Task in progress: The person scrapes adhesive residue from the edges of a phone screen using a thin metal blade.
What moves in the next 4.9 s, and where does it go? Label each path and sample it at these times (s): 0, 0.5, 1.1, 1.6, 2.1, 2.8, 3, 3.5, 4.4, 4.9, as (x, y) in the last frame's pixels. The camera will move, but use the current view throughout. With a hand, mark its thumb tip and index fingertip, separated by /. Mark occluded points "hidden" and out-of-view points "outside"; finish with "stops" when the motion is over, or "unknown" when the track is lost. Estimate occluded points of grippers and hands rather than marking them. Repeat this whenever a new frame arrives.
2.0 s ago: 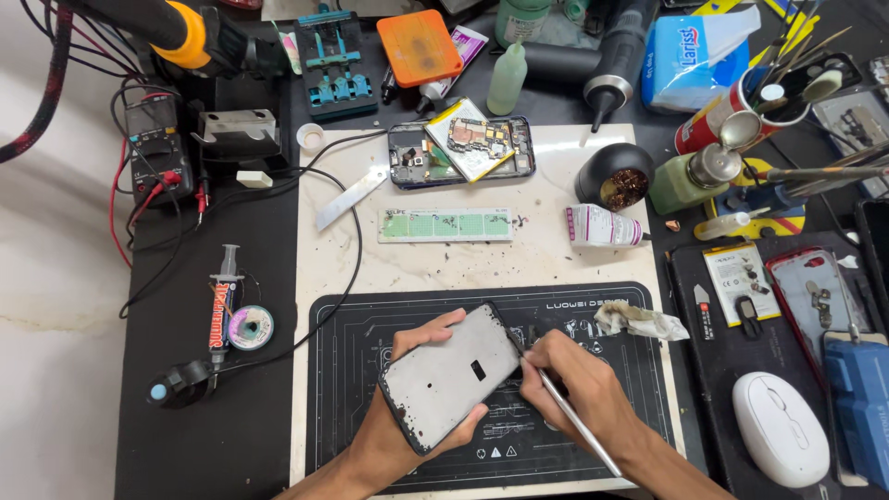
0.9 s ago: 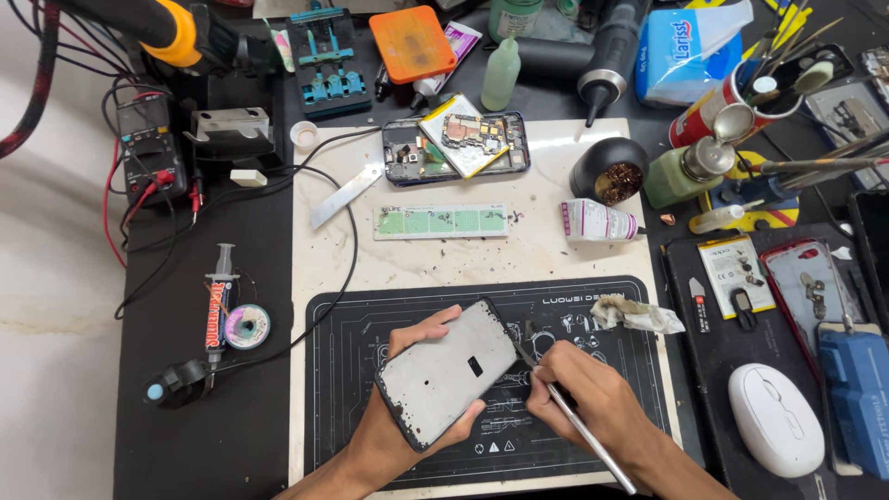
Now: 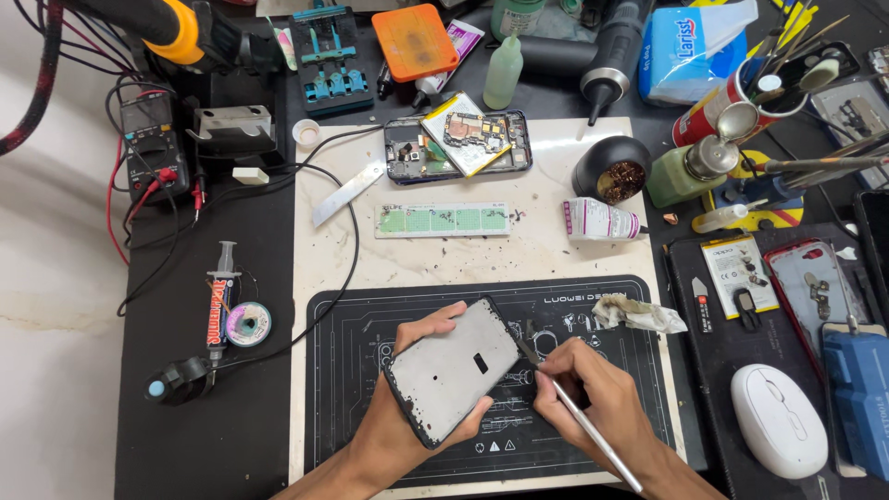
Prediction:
phone screen panel with grey back: (453, 371) (457, 370) (450, 374) (451, 375) (452, 378) (459, 387) stops
silver-handled craft knife: (581, 418) (572, 414) (575, 413) (560, 389) (563, 382) (574, 416) (570, 414) (553, 394) (577, 402) (572, 405)
left hand: (488, 409)/(453, 327) (491, 407)/(457, 325) (488, 410)/(451, 329) (486, 411)/(450, 330) (483, 412)/(449, 333) (492, 425)/(458, 342) stops
right hand: (539, 384)/(552, 372) (533, 386)/(541, 366) (530, 381)/(541, 367) (517, 367)/(525, 348) (521, 353)/(526, 339) (534, 386)/(542, 368) (530, 384)/(537, 366) (515, 368)/(522, 350) (529, 368)/(540, 358) (524, 374)/(536, 362)

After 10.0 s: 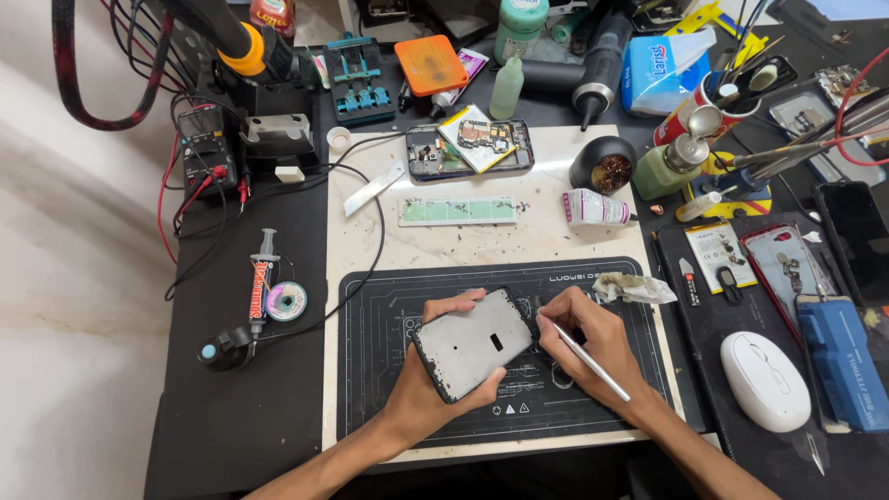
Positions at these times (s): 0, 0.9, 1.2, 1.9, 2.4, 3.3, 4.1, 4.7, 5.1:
silver-handled craft knife: (581, 353) (588, 349) (591, 346) (597, 339) (572, 359) (577, 357) (578, 355) (572, 365) (567, 364)
right hand: (541, 325)/(549, 319) (546, 320)/(553, 318) (547, 317)/(556, 318) (553, 310)/(561, 314) (530, 331)/(543, 322) (533, 330)/(546, 323) (533, 328)/(545, 322) (530, 337)/(541, 327) (528, 340)/(540, 331)

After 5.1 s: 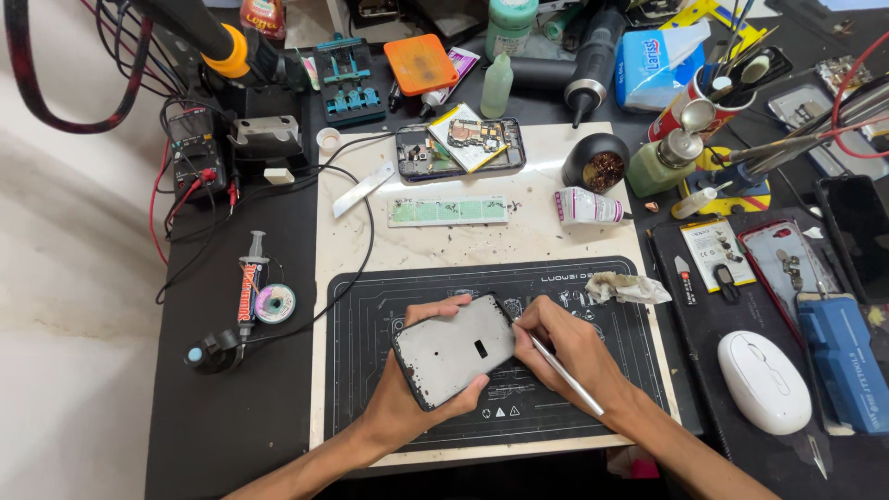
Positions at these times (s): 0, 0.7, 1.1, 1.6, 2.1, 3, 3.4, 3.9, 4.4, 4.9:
phone screen panel with grey back: (456, 351) (451, 348) (449, 341) (457, 297) (463, 318) (472, 343) (470, 343) stops
silver-handled craft knife: (554, 362) (563, 368) (560, 373) (582, 337) (572, 353) (568, 361) (563, 358) (567, 358) (564, 360) (559, 359)
left hand: (483, 386)/(457, 313) (477, 381)/(449, 310) (471, 374)/(449, 300) (465, 312)/(459, 265) (485, 334)/(470, 278) (510, 372)/(470, 298) (509, 371)/(470, 297) (503, 364)/(469, 293) stops
right hand: (515, 338)/(527, 329) (519, 339)/(533, 332) (523, 350)/(534, 343) (541, 319)/(545, 308) (536, 331)/(547, 323) (530, 336)/(540, 325) (525, 332)/(534, 319) (525, 331)/(534, 323) (523, 333)/(533, 321) (520, 327)/(531, 316)

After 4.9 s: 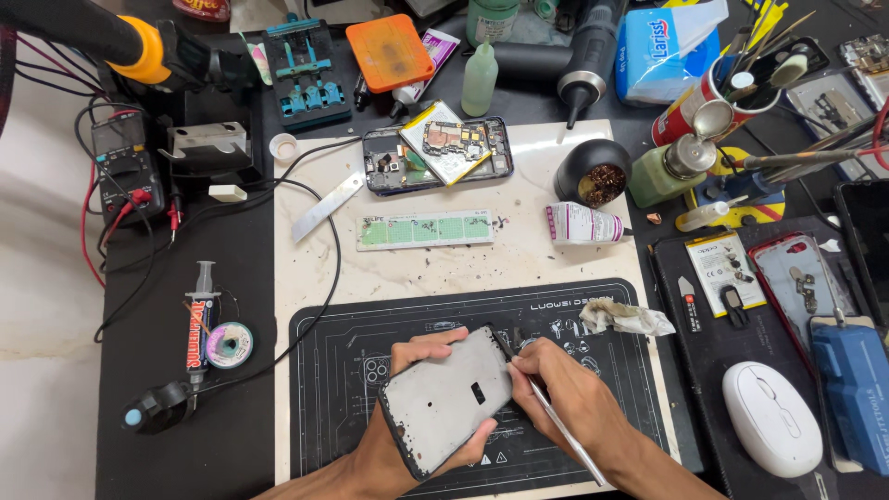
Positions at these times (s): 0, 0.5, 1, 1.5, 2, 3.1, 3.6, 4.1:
phone screen panel with grey back: (447, 400) (447, 401) (446, 397) (431, 415) (444, 396) (442, 403) stops
silver-handled craft knife: (554, 418) (558, 417) (572, 399) (607, 428) (600, 413) (554, 410) stops
left hand: (490, 430)/(448, 351) (492, 429)/(452, 350) (483, 429)/(445, 349) (476, 451)/(416, 375) (481, 426)/(435, 350) (485, 432)/(435, 360) stops
right hand: (510, 377)/(522, 366) (512, 378)/(521, 363) (534, 367)/(546, 350) (591, 420)/(627, 417) (550, 382)/(555, 371) (511, 376)/(521, 361) stops

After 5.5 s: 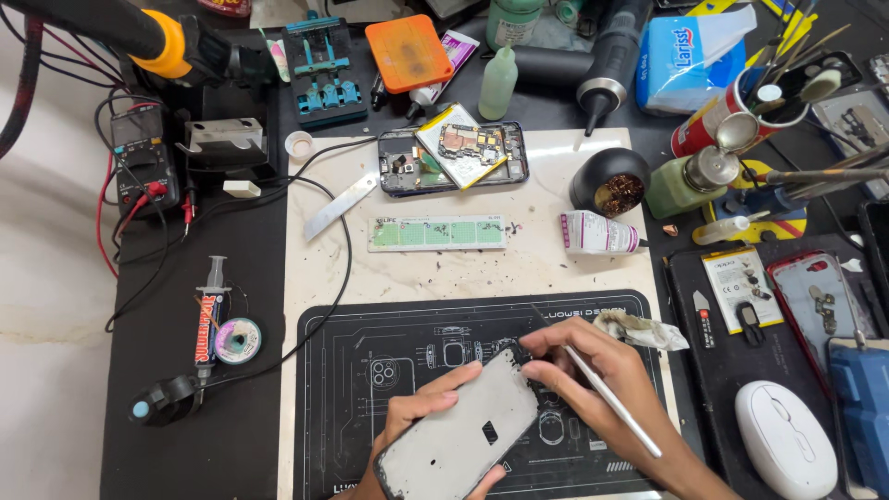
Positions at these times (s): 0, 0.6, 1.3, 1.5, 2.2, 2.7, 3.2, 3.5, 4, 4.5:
phone screen panel with grey back: (458, 432) (485, 455) (458, 439) stops
silver-handled craft knife: (607, 394) (608, 409) (627, 400) (614, 400) (586, 439) (570, 456) (573, 456) (575, 458) (568, 455) (566, 454)
left hand: (501, 461)/(452, 399) (502, 489)/(494, 430) (486, 490)/(457, 392) (476, 487)/(450, 389) (492, 466)/(449, 387) (501, 471)/(451, 396) stops
right hand: (531, 373)/(530, 349) (544, 382)/(545, 367) (568, 352)/(575, 345) (562, 342)/(572, 339) (552, 417)/(554, 399) (543, 440)/(549, 420) (545, 441)/(554, 422) (546, 443)/(555, 428) (537, 436)/(543, 418) (538, 436)/(544, 414)

